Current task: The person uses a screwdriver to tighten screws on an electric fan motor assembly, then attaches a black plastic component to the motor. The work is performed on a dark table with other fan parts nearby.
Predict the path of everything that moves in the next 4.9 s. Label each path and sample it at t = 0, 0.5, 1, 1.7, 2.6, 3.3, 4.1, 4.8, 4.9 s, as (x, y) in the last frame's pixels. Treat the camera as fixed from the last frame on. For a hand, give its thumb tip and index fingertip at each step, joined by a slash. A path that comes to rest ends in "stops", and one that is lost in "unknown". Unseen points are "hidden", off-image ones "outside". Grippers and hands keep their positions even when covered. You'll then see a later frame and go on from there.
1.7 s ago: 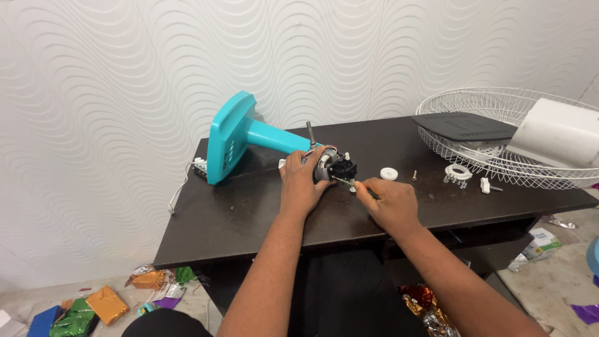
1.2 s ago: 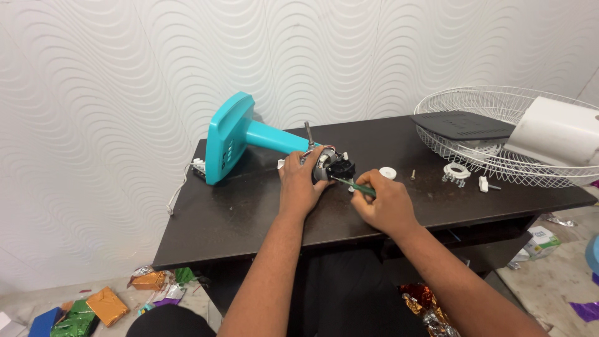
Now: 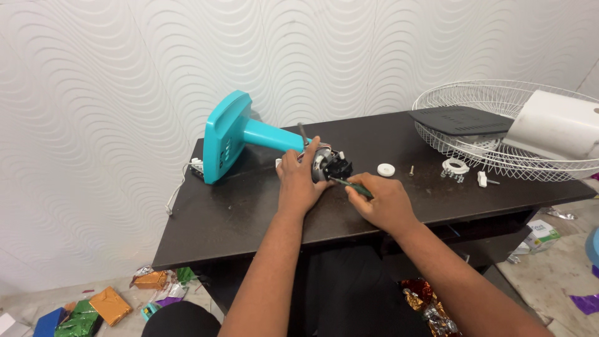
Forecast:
green screwdriver: (354, 186) (355, 196) (350, 193) (346, 191) (343, 190) (344, 191) (349, 191) (371, 164) (369, 161)
right hand: (348, 191)/(353, 181) (345, 196)/(350, 191) (353, 202)/(353, 190) (347, 198)/(350, 190) (345, 201)/(347, 190) (348, 200)/(350, 191) (348, 194)/(346, 198) (374, 172)/(365, 164) (370, 175)/(362, 160)

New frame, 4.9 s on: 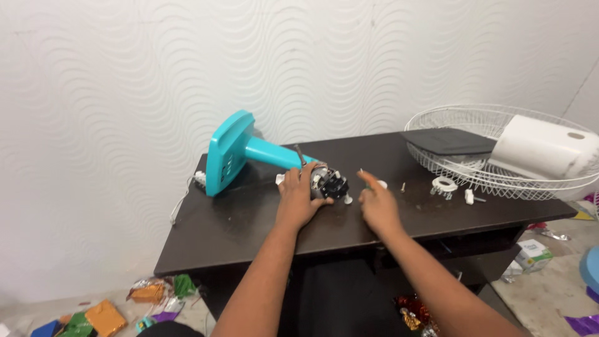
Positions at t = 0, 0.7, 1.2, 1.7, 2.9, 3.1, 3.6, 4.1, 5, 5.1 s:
green screwdriver: (364, 179) (356, 190) (354, 193) (355, 184) (358, 184) (358, 184) (363, 180) stops
left hand: (332, 203)/(317, 163) (332, 201)/(310, 162) (330, 197)/(308, 161) (332, 198)/(308, 162) (331, 198)/(309, 163) (333, 199)/(309, 164) (330, 201)/(312, 163) (307, 194)/(315, 164) (302, 176)/(295, 165) (302, 174)/(296, 165)
right hand: (365, 193)/(357, 178) (345, 200)/(342, 190) (345, 199)/(347, 195) (343, 198)/(350, 194) (344, 195)/(349, 191) (345, 195)/(349, 193) (353, 187)/(352, 188) (337, 185)/(350, 172) (344, 183)/(356, 168) (345, 182)/(356, 168)

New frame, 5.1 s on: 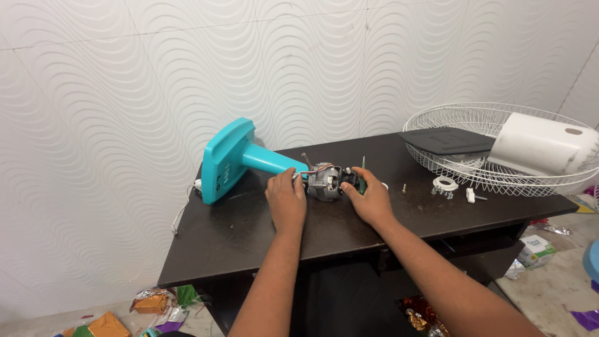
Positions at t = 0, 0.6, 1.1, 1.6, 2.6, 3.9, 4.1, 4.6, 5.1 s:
green screwdriver: (362, 181) (362, 180) (367, 176) (370, 170) (370, 161) stops
left hand: (301, 178)/(294, 169) (304, 177)/(300, 171) (310, 177)/(307, 169) (312, 176)/(311, 164) (320, 185)/(312, 179) (295, 173)/(286, 166) (311, 183)/(302, 158) (333, 187)/(320, 167) (329, 183)/(317, 167)
right hand: (343, 185)/(354, 170) (343, 187)/(354, 171) (350, 186)/(358, 168) (353, 184)/(361, 166) (357, 184)/(361, 163) (357, 178)/(363, 159) stops

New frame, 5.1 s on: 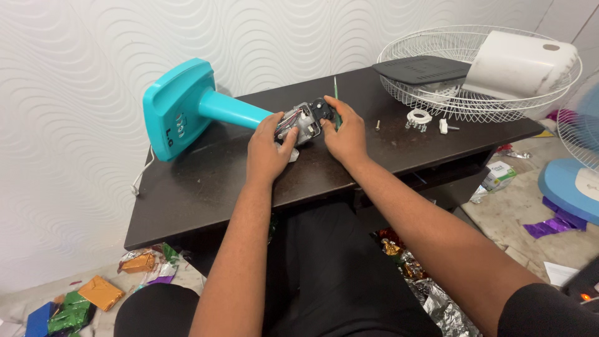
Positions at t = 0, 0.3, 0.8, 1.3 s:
green screwdriver: (337, 101) (338, 99) (349, 114) (386, 140)
right hand: (324, 121)/(327, 98) (330, 120)/(329, 96) (345, 138)/(341, 119) (378, 152)/(383, 141)

